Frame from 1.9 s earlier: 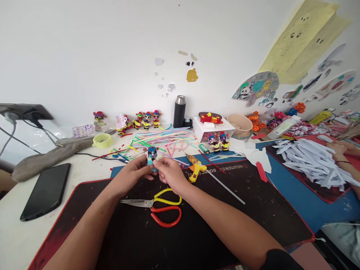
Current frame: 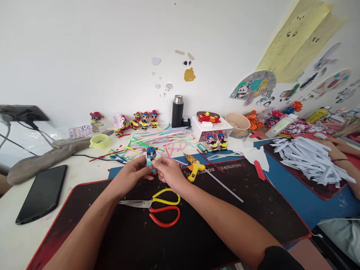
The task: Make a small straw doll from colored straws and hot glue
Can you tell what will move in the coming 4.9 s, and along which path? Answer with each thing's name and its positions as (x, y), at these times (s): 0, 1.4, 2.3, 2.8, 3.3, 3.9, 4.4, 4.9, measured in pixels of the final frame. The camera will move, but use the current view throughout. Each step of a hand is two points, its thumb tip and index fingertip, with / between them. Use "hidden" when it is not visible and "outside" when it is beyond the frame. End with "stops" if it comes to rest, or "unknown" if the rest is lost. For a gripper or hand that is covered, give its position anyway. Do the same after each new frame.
left hand: (157, 166)/(159, 163) (151, 160)/(150, 162) (150, 159)/(149, 160) (153, 159)/(156, 157) (154, 160)/(154, 160) (152, 156)/(153, 157) (153, 158)/(155, 159) (155, 163)/(156, 158)

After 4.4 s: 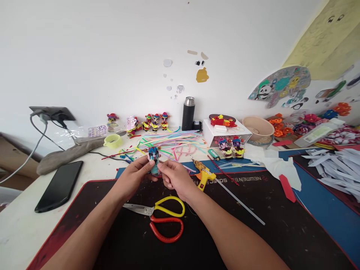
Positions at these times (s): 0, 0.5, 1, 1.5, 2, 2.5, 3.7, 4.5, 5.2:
left hand: (157, 161)/(160, 162) (159, 167)/(161, 162) (161, 169)/(162, 164) (160, 168)/(162, 163) (162, 170)/(162, 166) (163, 172)/(162, 168) (164, 171)/(164, 167) (159, 167)/(160, 164) (161, 171)/(160, 168)

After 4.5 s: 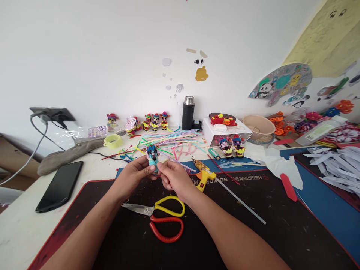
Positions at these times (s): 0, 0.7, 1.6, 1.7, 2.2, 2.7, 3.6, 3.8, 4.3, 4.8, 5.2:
left hand: (159, 167)/(160, 163) (161, 171)/(160, 167) (158, 167)/(159, 166) (158, 167)/(158, 166) (156, 165)/(160, 165) (155, 162)/(156, 167) (157, 163)/(161, 167) (157, 164)/(160, 167) (156, 164)/(159, 168) (156, 163)/(159, 168) (154, 161)/(158, 164)

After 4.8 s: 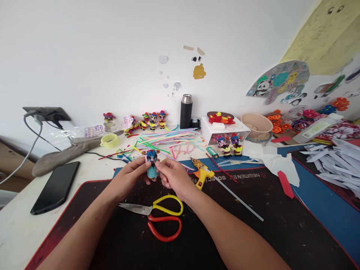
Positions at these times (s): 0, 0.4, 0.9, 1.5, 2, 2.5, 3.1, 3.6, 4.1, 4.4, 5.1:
left hand: (153, 163)/(156, 168) (151, 161)/(155, 164) (153, 163)/(156, 165) (156, 166)/(157, 168) (156, 164)/(157, 167) (155, 164)/(156, 166) (155, 167)/(157, 167) (155, 165)/(157, 167) (156, 165)/(158, 167) (155, 164)/(157, 166) (147, 157)/(154, 162)

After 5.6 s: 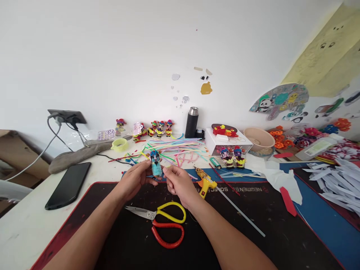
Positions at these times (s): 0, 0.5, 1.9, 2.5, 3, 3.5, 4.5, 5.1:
small turquoise straw doll with blue hair: (156, 164) (157, 165) (160, 168) (160, 168) (160, 167) (159, 166) (161, 170) (162, 173)
left hand: (155, 161)/(160, 166) (158, 163)/(158, 167) (161, 167)/(161, 171) (161, 168)/(161, 171) (161, 167)/(161, 171) (159, 165)/(161, 167) (162, 170)/(162, 173) (163, 172)/(165, 163)
right hand: (162, 166)/(166, 176) (161, 168)/(167, 177) (160, 169)/(166, 178) (160, 169)/(166, 179) (160, 169)/(166, 179) (164, 165)/(168, 174) (172, 158)/(173, 164) (170, 160)/(172, 164)

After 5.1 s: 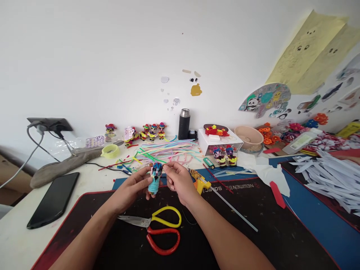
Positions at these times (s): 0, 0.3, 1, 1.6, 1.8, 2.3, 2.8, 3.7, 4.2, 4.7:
left hand: (155, 177)/(158, 168) (153, 176)/(156, 161) (153, 177)/(155, 161) stops

